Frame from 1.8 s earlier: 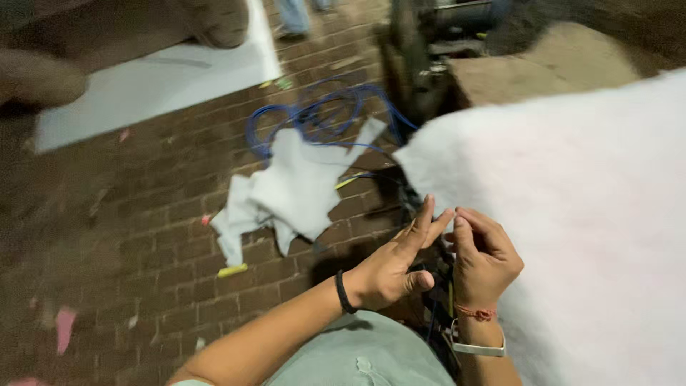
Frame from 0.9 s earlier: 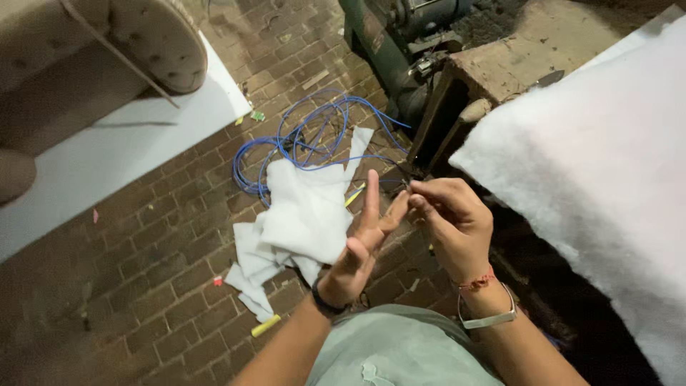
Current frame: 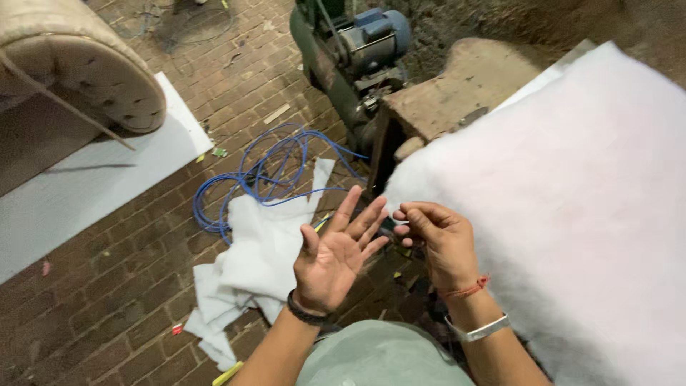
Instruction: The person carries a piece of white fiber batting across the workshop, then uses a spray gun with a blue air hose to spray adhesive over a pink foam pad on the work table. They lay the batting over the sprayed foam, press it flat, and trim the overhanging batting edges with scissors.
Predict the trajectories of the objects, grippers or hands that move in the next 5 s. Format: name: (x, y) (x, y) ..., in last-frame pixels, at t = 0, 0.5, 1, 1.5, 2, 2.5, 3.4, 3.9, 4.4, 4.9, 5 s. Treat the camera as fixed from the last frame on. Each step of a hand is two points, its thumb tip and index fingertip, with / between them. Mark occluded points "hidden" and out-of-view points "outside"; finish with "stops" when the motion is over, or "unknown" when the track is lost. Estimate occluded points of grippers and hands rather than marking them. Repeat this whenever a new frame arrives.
large metal scissors: (467, 119) (467, 119) (461, 131) (461, 138) (538, 313) outside outside outside outside outside (644, 377)
left hand: (300, 225)/(359, 188) (373, 159)/(390, 159) (460, 158)/(453, 143) (457, 154)/(447, 150) (487, 327)/(493, 317) outside outside outside outside outside outside
right hand: (415, 210)/(406, 211) (455, 191)/(463, 196) (475, 183)/(476, 176) (478, 304)/(480, 298) outside outside outside outside outside outside (640, 382)/outside

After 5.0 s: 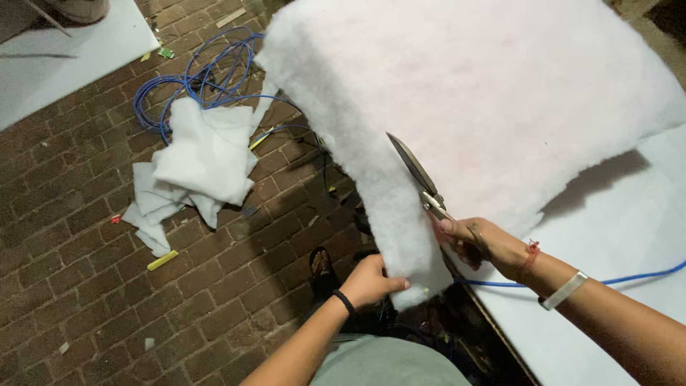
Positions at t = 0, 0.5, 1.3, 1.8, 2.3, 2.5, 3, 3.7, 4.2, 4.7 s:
large metal scissors: (433, 203) (411, 173) (368, 129) (345, 95) (319, 56) (300, 30) (276, 13) (294, 201) (351, 293) (444, 300)
pink foam pad covered with white batting: (477, 96) (477, 96) (477, 96) (477, 96) (477, 96) (477, 96) (477, 96) (477, 96) (477, 96) (456, 98)
wide white batting strip: (391, 220) (385, 209) (307, 105) (305, 102) (299, 100) (291, 96) (251, 120) (94, 133) hidden hidden
left hand: (407, 285)/(408, 269) (400, 294)/(386, 279) (323, 130)/(324, 130) (322, 138)/(324, 134) (318, 149)/(311, 150) (312, 151)/(308, 149) (252, 164)/(247, 161) (121, 100)/(121, 108) outside outside/(294, 12)
right hand: (444, 221)/(463, 250) (415, 190)/(441, 215) (382, 145)/(398, 172) (346, 112)/(366, 136) (317, 68)/(344, 91) (306, 36)/(324, 61) (271, 25)/(291, 37) (268, 215)/(268, 241) (309, 295)/(298, 305) (395, 300)/(384, 307)

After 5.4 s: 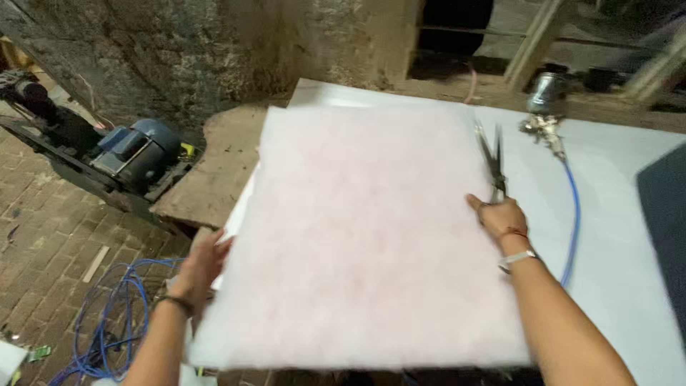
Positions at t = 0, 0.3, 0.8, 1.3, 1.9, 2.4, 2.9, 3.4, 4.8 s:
large metal scissors: (497, 180) (510, 189) (364, 102) (336, 218) outside (437, 370) (403, 350) (365, 331) (246, 281)
pink foam pad covered with white batting: (370, 231) (385, 236) (320, 217) (324, 182) (347, 186) stops
short white batting strip: hidden hidden hidden hidden hidden (370, 366) (369, 358) (366, 360) outside
left hand: (209, 228)/(230, 223) (233, 219)/(263, 212) (200, 320)/(203, 289) (247, 306)/(236, 286) (372, 371)/(374, 379) (385, 376)/(384, 384) (389, 375)/(386, 382) outside outside
right hand: (469, 200)/(496, 214) (486, 199)/(501, 217) (361, 129)/(383, 133) (363, 256)/(364, 251) outside outside (421, 380)/outside (384, 343)/(410, 359) (256, 286)/(282, 298)

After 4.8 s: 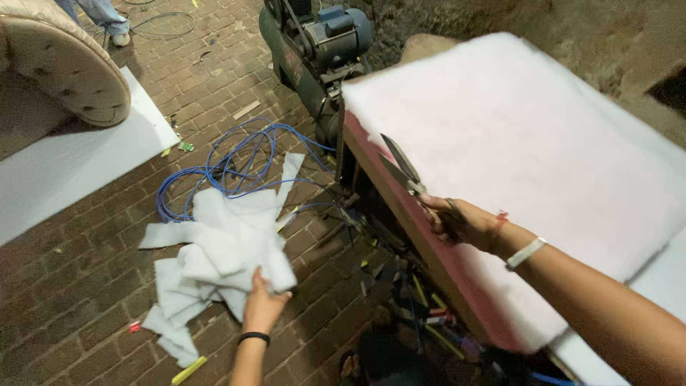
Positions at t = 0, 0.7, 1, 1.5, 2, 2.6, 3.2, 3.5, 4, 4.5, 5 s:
large metal scissors: (416, 189) (388, 151) (384, 153) (363, 177) (349, 254) outside outside outside outside outside (676, 323)
pink foam pad covered with white batting: (520, 172) (520, 172) (520, 172) (520, 172) (520, 172) (520, 172) (520, 172) (520, 172) (520, 172) (495, 209) (491, 187)
small white batting scrap: hidden hidden (359, 130) (339, 148) (339, 218) hidden hidden hidden hidden hidden hidden
left hand: (293, 288)/(254, 256) (335, 212)/(328, 200) (338, 195)/(336, 184) (325, 154)/(325, 154) (335, 202)/(342, 187) (284, 249)/(298, 226) (473, 332)/(492, 277) outside (404, 193)/(407, 193) (383, 121)/(371, 120) (339, 224)/(327, 229)
right hand: (422, 197)/(435, 221) (398, 153)/(407, 179) (392, 161)/(401, 184) (362, 192)/(374, 213) (335, 276)/(341, 298) outside outside outside (467, 385)/outside outside (622, 329)/(642, 336)

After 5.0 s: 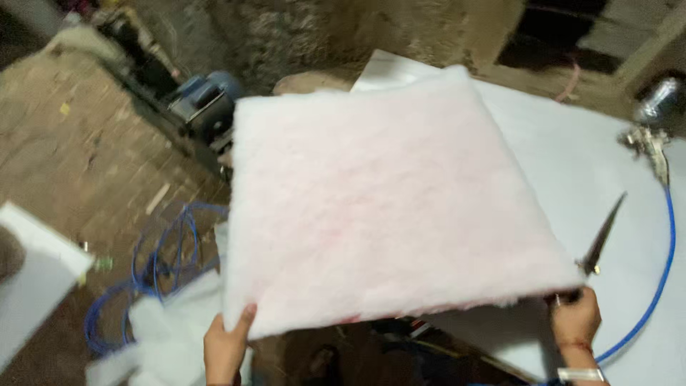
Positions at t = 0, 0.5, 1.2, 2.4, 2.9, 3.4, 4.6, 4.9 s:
large metal scissors: (587, 264) (560, 258) (474, 372) (408, 301) (373, 269) (348, 249) (315, 235) (301, 226)
pink foam pad covered with white batting: (386, 204) (397, 191) (401, 177) stops
long thin white batting strip: hidden hidden hidden (394, 330) (378, 321) (320, 284) (291, 242) (278, 241)
left hand: (251, 307)/(244, 315) (385, 338)/(383, 340) (425, 356)/(423, 361) (426, 377)/(416, 369) outside (354, 358)/(328, 314) (310, 262)/(309, 259) (305, 281)/(307, 273)
right hand: (550, 286)/(568, 286) (556, 297)/(559, 309) outside (427, 313)/(455, 333) (390, 277)/(410, 297) (363, 253)/(379, 274) (326, 244)/(344, 264) (307, 234)/(331, 248)

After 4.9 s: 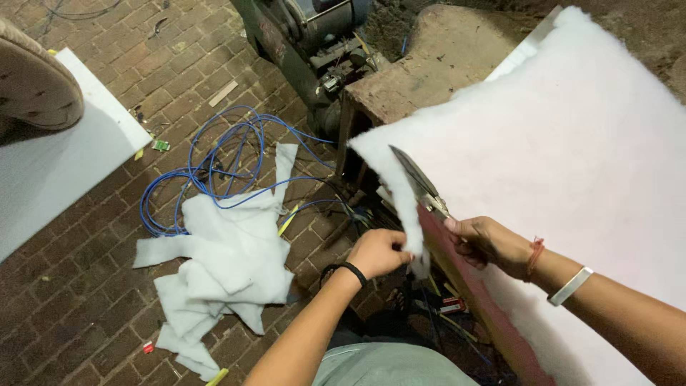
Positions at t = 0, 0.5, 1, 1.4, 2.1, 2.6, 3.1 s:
large metal scissors: (436, 207) (402, 172) (414, 288) outside outside (468, 366) (441, 318)
long thin white batting strip: (407, 214) (362, 208) (265, 280) (334, 279) (373, 369) (390, 363) hidden
left hand: (410, 259)/(409, 249) (348, 276)/(341, 268) (265, 276)/(263, 270) (333, 292)/(341, 287) (377, 348)/(364, 338) (500, 385)/(480, 378) (455, 346)/(448, 339)
right hand: (443, 219)/(464, 242) (394, 194)/(415, 212) (396, 320)/(406, 339) outside outside outside outside

